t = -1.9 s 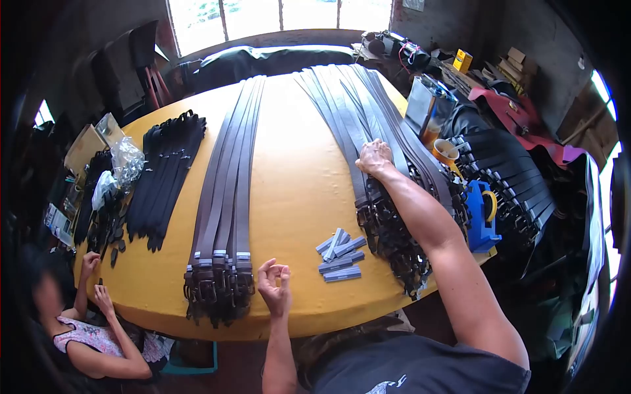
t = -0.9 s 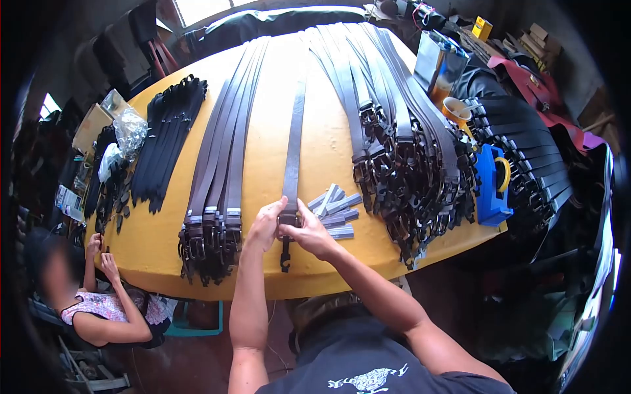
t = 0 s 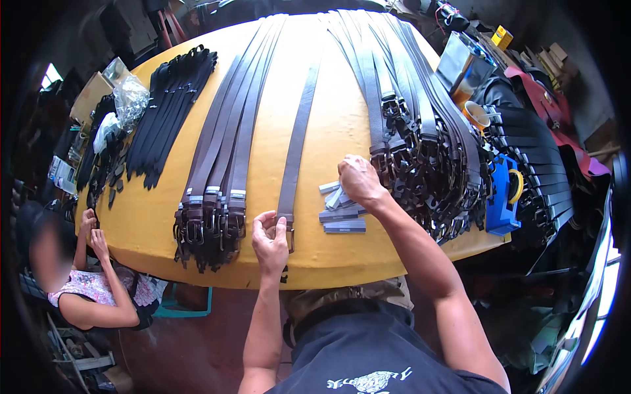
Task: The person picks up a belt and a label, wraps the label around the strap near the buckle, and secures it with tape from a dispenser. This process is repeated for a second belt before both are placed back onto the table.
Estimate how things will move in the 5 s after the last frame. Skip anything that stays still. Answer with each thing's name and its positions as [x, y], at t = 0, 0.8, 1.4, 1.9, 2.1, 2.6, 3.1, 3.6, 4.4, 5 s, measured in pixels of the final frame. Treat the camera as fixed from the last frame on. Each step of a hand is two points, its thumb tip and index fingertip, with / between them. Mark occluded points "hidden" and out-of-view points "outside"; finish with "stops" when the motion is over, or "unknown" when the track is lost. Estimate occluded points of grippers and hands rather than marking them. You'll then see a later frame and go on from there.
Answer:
brown leather belt with buckle: [298, 138] [299, 137] [299, 137] [299, 137] [299, 137] [299, 150] [312, 172] [314, 175] stops
gray paper label: hidden hidden hidden hidden [344, 194] [342, 200] [316, 241] [313, 249] stops
left hand: [282, 219]/[273, 212] [318, 289]/[310, 285] [303, 293]/[292, 293] [292, 243]/[279, 230] [299, 231]/[271, 212] [303, 249]/[293, 229] [325, 262]/[323, 252] [322, 263]/[325, 252] [319, 260]/[321, 251] [315, 255]/[322, 250]
right hand: [348, 173]/[346, 174] [428, 324]/[427, 323] [369, 269]/[373, 268] [352, 188]/[343, 189] [351, 184]/[345, 187] [353, 209]/[353, 209] [333, 243]/[332, 242] [329, 248]/[332, 251] stops

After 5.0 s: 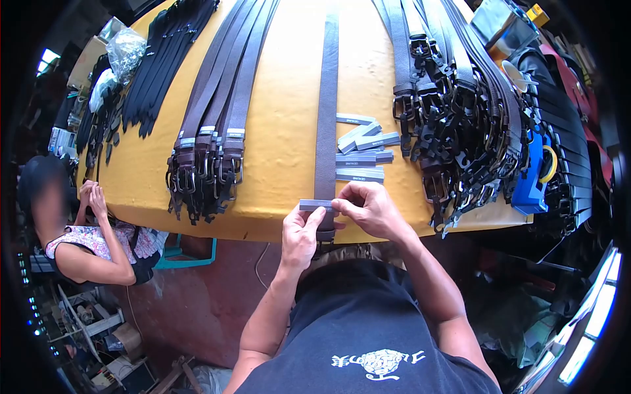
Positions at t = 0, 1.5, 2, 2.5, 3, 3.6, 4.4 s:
brown leather belt with buckle: [326, 116] [330, 114] [330, 110] [331, 108] [331, 102] [329, 106] [332, 110]
gray paper label: [317, 205] [325, 211] [320, 209] [323, 209] [323, 209] [318, 208] [345, 214]
left hand: [321, 208]/[330, 202] [329, 212]/[333, 211] [320, 212]/[314, 207] [316, 209]/[313, 205] [316, 209]/[311, 205] [313, 213]/[306, 211] [330, 223]/[341, 212]
right hand: [336, 202]/[339, 205] [338, 213]/[337, 213] [335, 210]/[335, 212] [335, 210]/[336, 212] [334, 211]/[335, 214] [324, 213]/[324, 214] [348, 204]/[346, 210]

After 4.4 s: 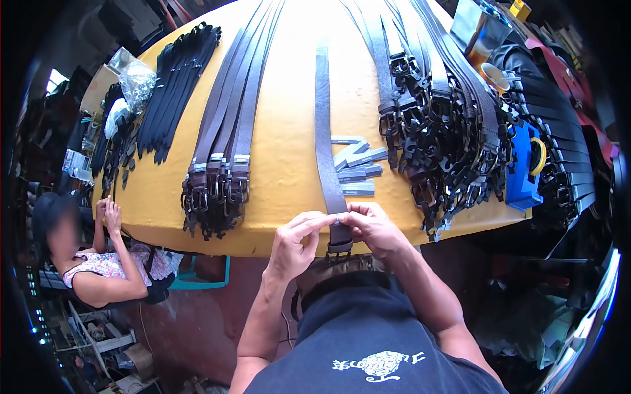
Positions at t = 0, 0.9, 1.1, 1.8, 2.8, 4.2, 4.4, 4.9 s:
brown leather belt with buckle: [322, 133] [326, 127] [328, 126] [330, 129] [329, 125] [341, 97] [341, 98] [339, 104]
gray paper label: [336, 222] [333, 212] [334, 207] [337, 213] [335, 205] [327, 212] stops
left hand: [324, 231]/[332, 220] [329, 208]/[325, 200] [332, 209]/[325, 200] [335, 213]/[319, 205] [332, 210]/[332, 208] [323, 215]/[326, 216] stops
right hand: [338, 213]/[338, 218] [342, 207]/[341, 206] [343, 204]/[341, 205] [344, 208]/[342, 211] [353, 208]/[353, 206] [542, 196]/[538, 199] [538, 201]/[535, 204] [532, 211]/[534, 215]

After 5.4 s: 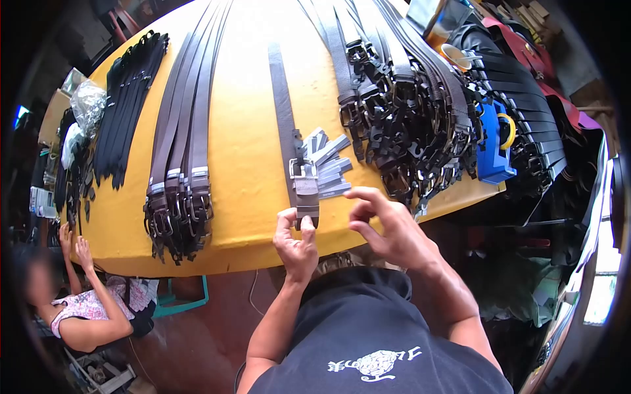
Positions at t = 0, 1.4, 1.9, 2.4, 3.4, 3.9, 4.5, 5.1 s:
brown leather belt with buckle: [286, 128] [283, 130] [284, 128] [282, 122] [289, 119] [290, 118] [289, 119] [284, 100]
gray paper label: [308, 210] [308, 216] [308, 216] [303, 214] [307, 209] [310, 210] [308, 214] [303, 228]
piece of clear tape: [346, 195] [309, 214] [309, 214] [304, 214] hidden hidden hidden hidden
left hand: [306, 219]/[304, 215] [315, 221]/[305, 218] [315, 221]/[305, 219] [306, 221]/[302, 218] [307, 207]/[304, 210] [307, 212]/[308, 209] [304, 212]/[304, 210] [295, 234]/[293, 225]
right hand: [354, 226]/[352, 194] [318, 213]/[313, 188] [317, 214]/[317, 186] [310, 215]/[313, 185] [320, 207]/[321, 181] [320, 211]/[325, 180] [321, 207]/[322, 187] [314, 220]/[314, 168]

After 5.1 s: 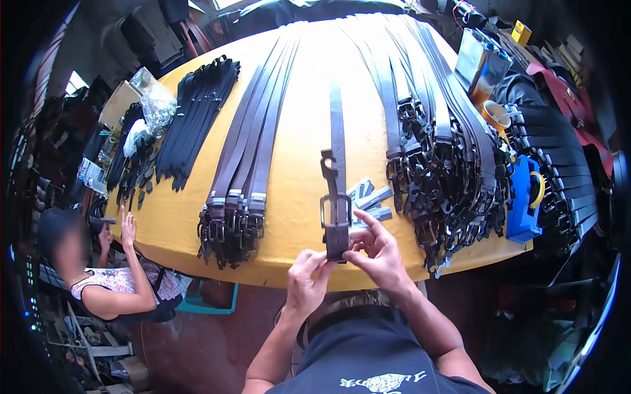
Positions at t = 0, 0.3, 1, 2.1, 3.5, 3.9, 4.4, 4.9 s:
brown leather belt with buckle: [338, 153] [338, 190] [337, 203] [336, 203] [333, 209] [336, 209] [336, 191] [323, 65]
gray paper label: [337, 260] [331, 280] [342, 287] [341, 293] [351, 300] [348, 299] [314, 293] [259, 256]
left hand: [330, 264]/[330, 256] [320, 289]/[323, 272] [332, 304]/[328, 288] [326, 301]/[324, 292] [334, 303]/[330, 298] [333, 309]/[331, 294] [312, 298]/[311, 277] [255, 285]/[263, 257]
right hand: [347, 254]/[355, 213] [346, 303]/[336, 297] [352, 307]/[353, 283] [351, 307]/[352, 288] [363, 310]/[365, 298] [358, 311]/[360, 296] [325, 173]/[319, 169] outside

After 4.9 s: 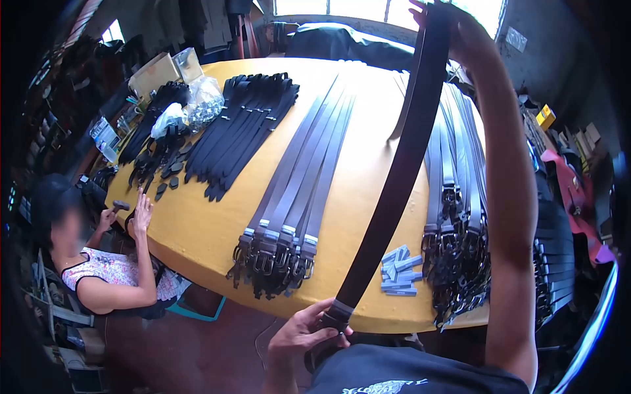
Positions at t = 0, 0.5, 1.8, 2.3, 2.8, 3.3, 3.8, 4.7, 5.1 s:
brown leather belt with buckle: [412, 148] [363, 102] [311, 162] stops
gray paper label: [341, 308] [283, 219] hidden hidden hidden hidden hidden hidden hidden
left hand: [335, 332]/[344, 309] [272, 247]/[279, 243] [266, 222]/[253, 217] [314, 270]/[303, 263] [327, 284]/[317, 277] [342, 284]/[334, 276] stops
right hand: [436, 11]/[422, 4] outside unknown

